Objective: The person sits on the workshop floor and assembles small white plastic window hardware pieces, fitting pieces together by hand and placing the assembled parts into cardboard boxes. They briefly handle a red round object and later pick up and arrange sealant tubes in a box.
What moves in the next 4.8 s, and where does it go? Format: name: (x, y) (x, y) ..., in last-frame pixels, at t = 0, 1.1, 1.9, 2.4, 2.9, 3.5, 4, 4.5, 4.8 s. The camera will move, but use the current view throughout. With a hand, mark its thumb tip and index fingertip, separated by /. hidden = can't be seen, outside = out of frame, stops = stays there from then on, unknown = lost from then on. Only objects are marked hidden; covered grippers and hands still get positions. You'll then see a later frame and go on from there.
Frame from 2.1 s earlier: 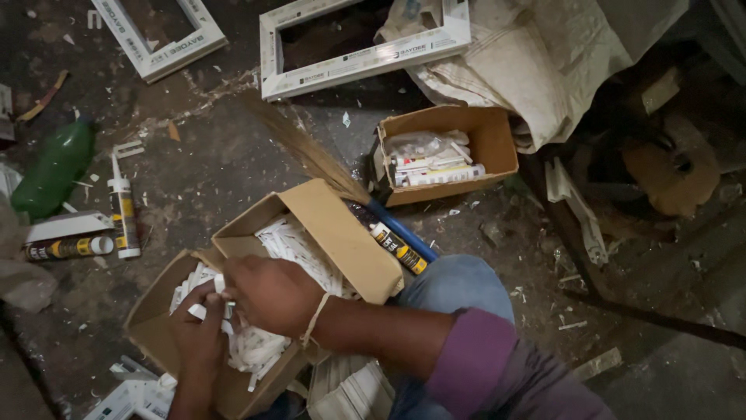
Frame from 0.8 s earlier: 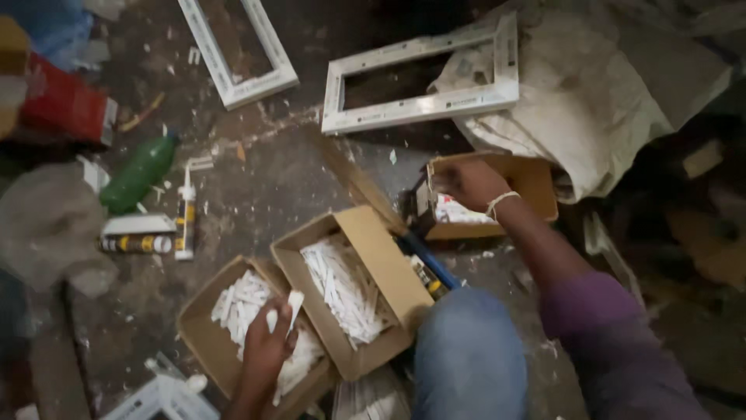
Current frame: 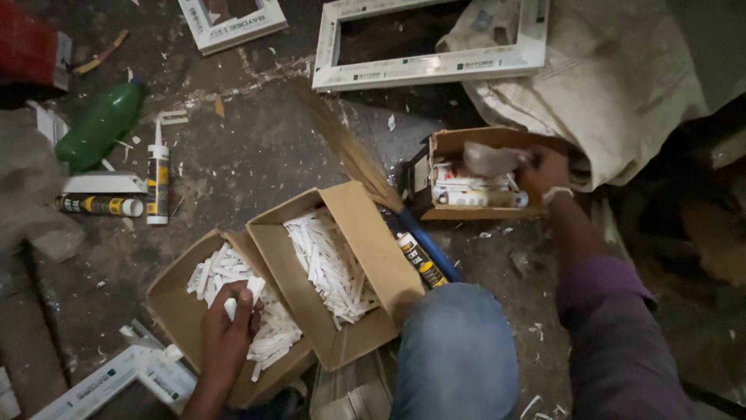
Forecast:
clear plastic bag of small parts: (492, 160) outside outside hidden hidden hidden hidden hidden hidden
handful of white plastic pieces: (246, 295) (256, 273) (271, 256) (266, 282) (209, 265) (258, 285) (266, 298) (244, 282) (236, 303)
left hand: (248, 290)/(255, 290) (251, 256)/(269, 255) (267, 250)/(275, 240) (263, 268)/(260, 252) (202, 256)/(204, 248) (246, 269)/(266, 254) (259, 274)/(266, 269) (240, 278)/(247, 274) (235, 300)/(230, 297)
right hand: (516, 151)/(522, 147) outside (344, 240)/(341, 211) (269, 269)/(283, 256) (354, 198)/(358, 182) (266, 296)/(268, 277) (275, 302)/(278, 292) (257, 306)/(273, 286) (243, 320)/(240, 299)

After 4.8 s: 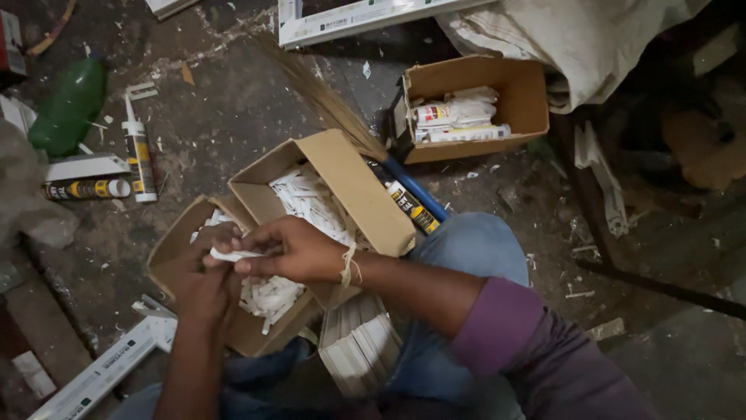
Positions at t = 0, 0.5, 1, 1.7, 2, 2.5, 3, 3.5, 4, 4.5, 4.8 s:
handful of white plastic pieces: (233, 255) (244, 260) (246, 239) (227, 216) (259, 226) hidden hidden hidden hidden hidden hidden
red sanding disc: hidden hidden hidden hidden hidden hidden hidden hidden (538, 131) (567, 163) (597, 171)
left hand: (231, 253)/(227, 251) (231, 263)/(229, 253) (234, 252)/(225, 231) (196, 240)/(185, 235) (247, 233)/(237, 225) (240, 234)/(229, 224) (221, 247)/(215, 244) (228, 234)/(223, 232) (215, 243)/(211, 239) (205, 247)/(197, 243) (208, 244)/(200, 240)
right hand: (241, 268)/(236, 252) (242, 277)/(239, 259) (248, 245)/(252, 233) (267, 211)/(279, 201) (267, 228)/(279, 213) (393, 142)/(400, 130) (414, 132)/(420, 130) (438, 105)/(444, 95) (553, 165)/(546, 170) (582, 201)/(574, 203) (612, 211)/(603, 217)

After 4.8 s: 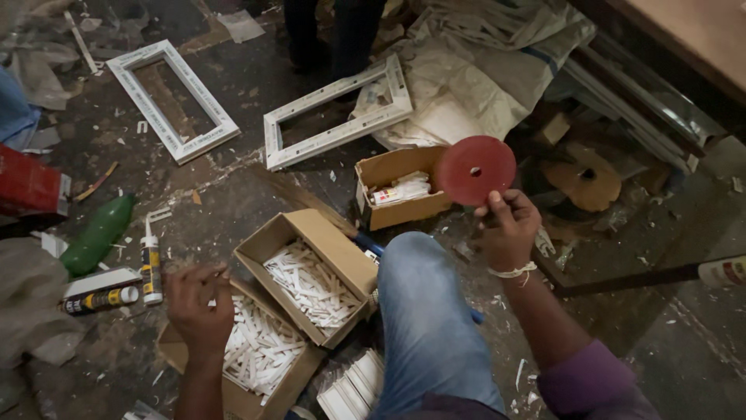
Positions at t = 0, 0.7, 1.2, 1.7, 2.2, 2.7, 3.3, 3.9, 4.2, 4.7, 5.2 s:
red sanding disc: (477, 171) (269, 249) (252, 252) (258, 256) (261, 251) (262, 253) (250, 285) (245, 270) (248, 267) (261, 253) (259, 255)
left hand: (223, 274)/(218, 268) (266, 259)/(255, 256) (238, 253)/(220, 236) (243, 256)/(224, 239) (248, 251)/(232, 237) (247, 252)/(240, 241) (253, 292)/(241, 290) (239, 268)/(219, 252) (261, 270)/(238, 249) (256, 259)/(242, 233) (254, 262)/(240, 251)
right hand: (495, 193)/(493, 200) (288, 243)/(284, 227) (270, 255)/(270, 244) (278, 256)/(275, 243) (280, 251)/(278, 240) (280, 252)/(278, 242) (256, 279)/(261, 262) (257, 266)/(251, 261) (262, 269)/(255, 262) (275, 251)/(269, 250) (272, 250)/(270, 245)

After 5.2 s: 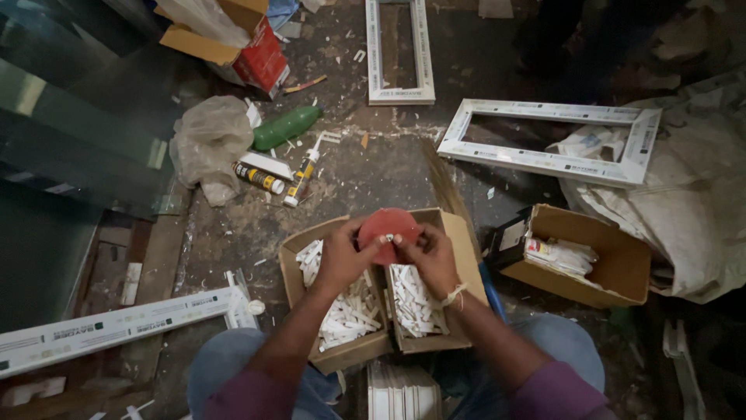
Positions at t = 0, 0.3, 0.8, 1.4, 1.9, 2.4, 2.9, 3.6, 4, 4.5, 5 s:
red sanding disc: (388, 236) (390, 241) (396, 240) (400, 223) (404, 210) (376, 205) (387, 244) (546, 416) (623, 348) (500, 237) (424, 249)
left hand: (382, 241)/(376, 222) (384, 244)/(377, 238) (389, 242)/(382, 234) (391, 229)/(383, 222) (400, 209)/(396, 199) (374, 203)/(372, 204) (329, 201)/(330, 192) (331, 202)/(330, 207) (379, 254)/(373, 246) (403, 248)/(391, 233) (407, 242)/(413, 249)
right hand: (402, 239)/(401, 232) (398, 242)/(404, 234) (404, 243)/(410, 235) (409, 226)/(415, 219) (414, 220)/(418, 211) (389, 236)/(393, 216) (392, 246)/(399, 230) (562, 408)/(555, 392) (638, 367)/(643, 300) (506, 228)/(525, 195) (430, 250)/(439, 232)

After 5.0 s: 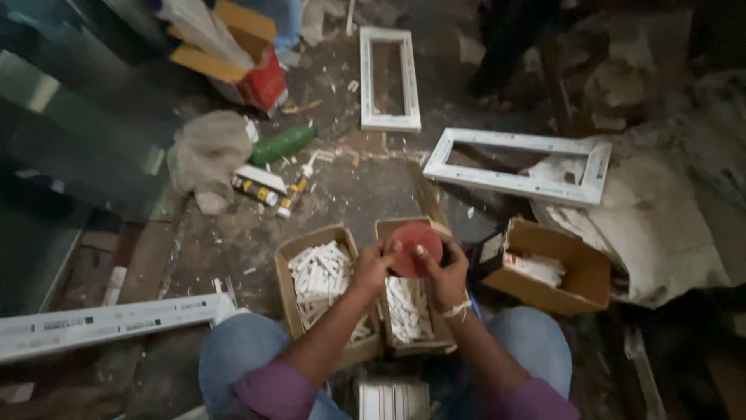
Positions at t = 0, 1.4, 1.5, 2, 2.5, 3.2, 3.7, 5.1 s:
red sanding disc: (413, 250) (401, 252) (400, 252) (397, 260) (396, 255) (463, 311) hidden hidden
small brown cardboard box: (548, 266) (548, 266) (548, 266) (548, 266) (548, 266) (548, 266) (548, 266) (529, 300)
left hand: (398, 243)/(403, 251) (392, 241)/(399, 242) (392, 240)/(401, 234) (393, 249)/(403, 239) (369, 241)/(371, 242) (365, 253)/(374, 245) (370, 261)/(370, 252) (361, 276)/(365, 269)
right hand: (419, 249)/(426, 234) (422, 239)/(413, 242) (422, 240)/(413, 244) (417, 244)/(409, 245) (420, 239)/(411, 238) (479, 299)/(469, 291) (611, 419)/outside (476, 326)/(490, 310)

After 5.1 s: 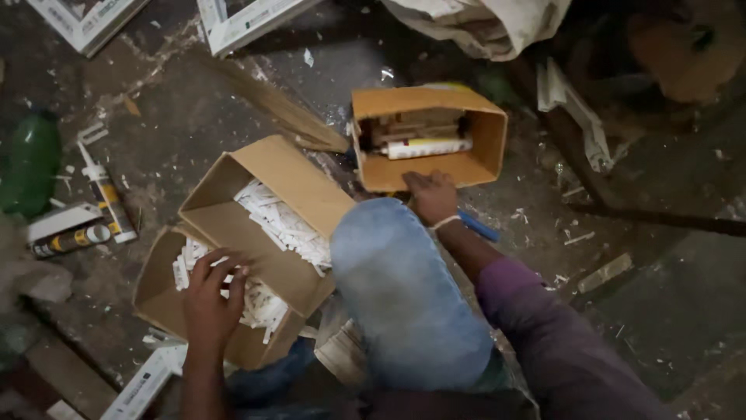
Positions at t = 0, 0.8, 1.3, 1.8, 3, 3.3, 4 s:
small brown cardboard box: (428, 139) (440, 109) stops
white and yellow sealant tube: (427, 148) (452, 125) (469, 109) (429, 148) (171, 347) (171, 356) (193, 335)
white and yellow sealant tube: hidden hidden hidden hidden hidden (449, 100) (496, 142)
left hand: (243, 270)/(241, 259) (243, 273)/(237, 262) (236, 273)/(232, 262) (325, 270)/(288, 225) (233, 342)/(202, 318) (230, 361)/(195, 334) (241, 345)/(198, 303)
right hand: (399, 197)/(401, 171) (391, 140)/(382, 125) (464, 97)/(505, 51) (506, 96)/(483, 97) (385, 138)/(366, 120) (445, 99)/(453, 90) (543, 146)/(517, 141)

